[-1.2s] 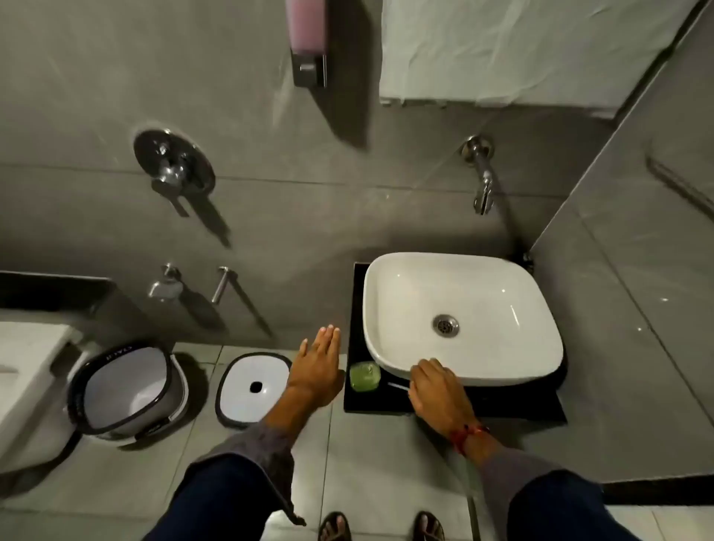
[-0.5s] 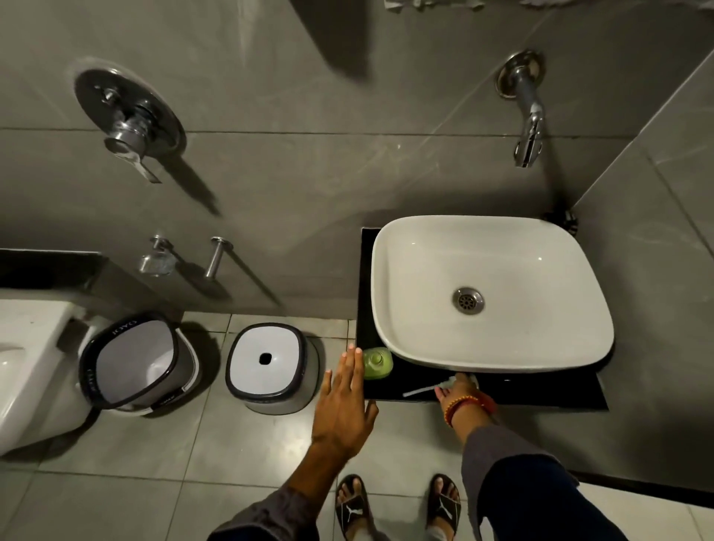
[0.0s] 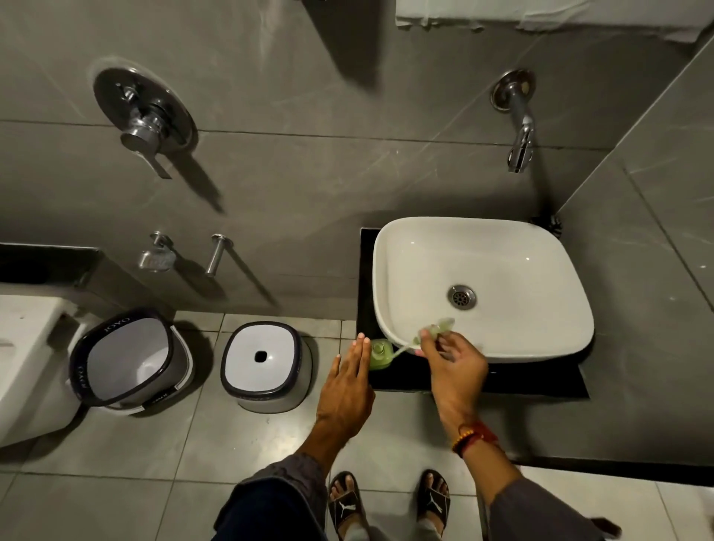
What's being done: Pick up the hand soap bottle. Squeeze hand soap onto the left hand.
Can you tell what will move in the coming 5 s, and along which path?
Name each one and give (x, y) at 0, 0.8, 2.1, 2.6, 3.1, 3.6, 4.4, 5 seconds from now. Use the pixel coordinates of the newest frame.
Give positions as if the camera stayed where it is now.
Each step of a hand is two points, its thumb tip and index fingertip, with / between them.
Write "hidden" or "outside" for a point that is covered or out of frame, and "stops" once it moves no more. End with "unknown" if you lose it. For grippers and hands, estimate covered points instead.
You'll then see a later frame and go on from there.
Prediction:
soap pump head with dip tube: (427, 335) (384, 343) stops
right hand: (422, 333)/(427, 333) (369, 347)/(392, 349) (363, 343)/(384, 340) (366, 344)/(381, 339) (366, 340)/(384, 347) (366, 356)/(390, 363) (367, 340)/(388, 342) (372, 349)/(385, 337)

